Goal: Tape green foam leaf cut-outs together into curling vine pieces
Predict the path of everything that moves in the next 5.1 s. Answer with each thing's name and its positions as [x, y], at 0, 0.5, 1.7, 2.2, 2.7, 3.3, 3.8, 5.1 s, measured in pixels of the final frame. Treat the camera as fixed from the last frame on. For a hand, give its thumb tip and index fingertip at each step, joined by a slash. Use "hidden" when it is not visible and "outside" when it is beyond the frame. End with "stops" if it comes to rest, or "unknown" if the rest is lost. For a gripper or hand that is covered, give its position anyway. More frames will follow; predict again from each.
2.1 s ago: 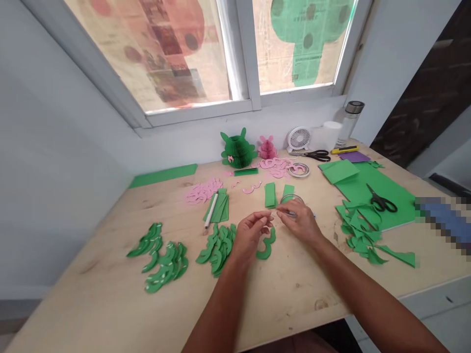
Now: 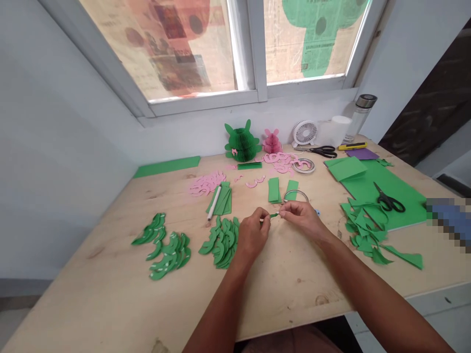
curved green foam leaf cut-out: [271, 216] [271, 218] [269, 228] [270, 228] [272, 222] [275, 224] stops
left hand: [268, 219]/[271, 222] [273, 219]/[275, 222] [279, 219]/[279, 221] [278, 221]/[278, 215] [276, 216]/[274, 212] [279, 219]/[278, 217] stops

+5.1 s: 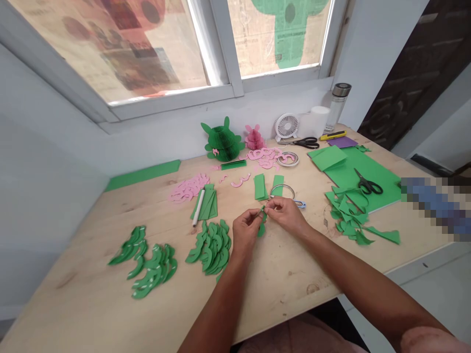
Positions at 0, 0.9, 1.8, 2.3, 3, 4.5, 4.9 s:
curved green foam leaf cut-out: [263, 222] [263, 221] [260, 215] [263, 219] [263, 222] [258, 216] [250, 216]
small blue-handled thread snips: [297, 204] [297, 204] [297, 204] [297, 204] [297, 204] [297, 204] [277, 201]
left hand: [265, 214]/[265, 214] [264, 214]/[265, 214] [262, 217]/[264, 215] [263, 214]/[263, 215] [266, 213]/[264, 216] [260, 216]/[258, 211] [254, 213]/[250, 206]
right hand: [267, 210]/[265, 213] [266, 210]/[266, 215] [269, 210]/[267, 216] [269, 208]/[265, 211] [265, 211]/[264, 212] [278, 196]/[276, 197] [285, 198]/[283, 196]

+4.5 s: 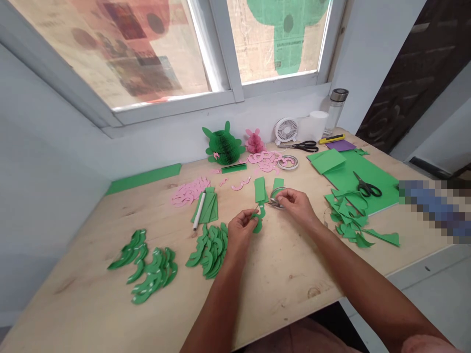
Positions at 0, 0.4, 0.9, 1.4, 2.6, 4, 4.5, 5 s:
curved green foam leaf cut-out: [259, 219] [250, 219] [263, 227] [252, 230] stops
small blue-handled thread snips: [277, 204] [278, 204] [279, 202] [274, 200] [264, 216] stops
left hand: [260, 219]/[258, 213] [255, 216]/[251, 209] [269, 230]/[270, 223] [256, 218]/[259, 213] [255, 216]/[256, 215] [251, 218]/[256, 217] [251, 216]/[255, 216] [251, 215]/[255, 213]
right hand: [278, 199]/[276, 200] [285, 201]/[283, 199] [282, 206]/[280, 202] [276, 205]/[273, 200] [268, 219]/[264, 215] stops

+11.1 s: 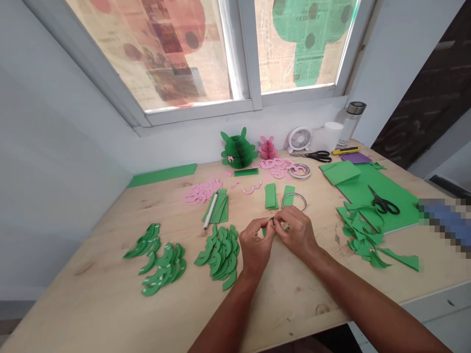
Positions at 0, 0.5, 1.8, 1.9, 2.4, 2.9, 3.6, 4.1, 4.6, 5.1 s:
small blue-handled thread snips: [281, 225] [279, 225] [280, 225] [279, 225] [280, 225] [280, 225] [277, 226] [279, 231] [278, 231] [271, 231]
left hand: [271, 225]/[273, 223] [270, 224]/[272, 223] [271, 225]/[273, 223] [270, 224]/[273, 223] [270, 223]/[273, 222] [269, 223]/[272, 222] [270, 223]/[272, 222] [270, 224]/[273, 224] [268, 222]/[271, 223] [253, 219]/[254, 214]

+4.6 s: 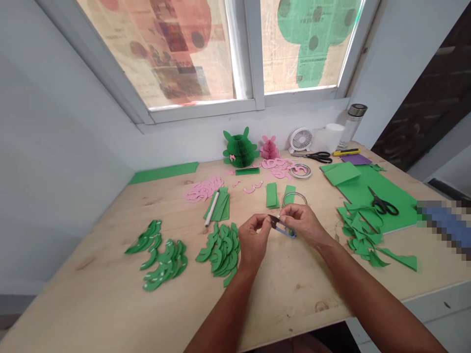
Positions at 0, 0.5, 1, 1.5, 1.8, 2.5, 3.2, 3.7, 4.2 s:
tiny piece of white tape: hidden [281, 214] [279, 215] [277, 216] [277, 216] [279, 215] [275, 220] [275, 220] [286, 206]
left hand: [270, 220]/[272, 221] [255, 217]/[255, 213] [275, 220]/[277, 214] [276, 221]/[276, 213] [275, 224]/[279, 214] [272, 224]/[273, 209] [272, 219]/[274, 223] [274, 220]/[274, 223] [282, 230]/[285, 229]
right hand: [279, 218]/[282, 221] [281, 216]/[283, 218] [281, 215]/[282, 218] [279, 216]/[280, 219] [279, 216]/[281, 219] [280, 216]/[282, 218] [276, 221]/[278, 225] [277, 221]/[278, 225] [287, 208]/[289, 210]

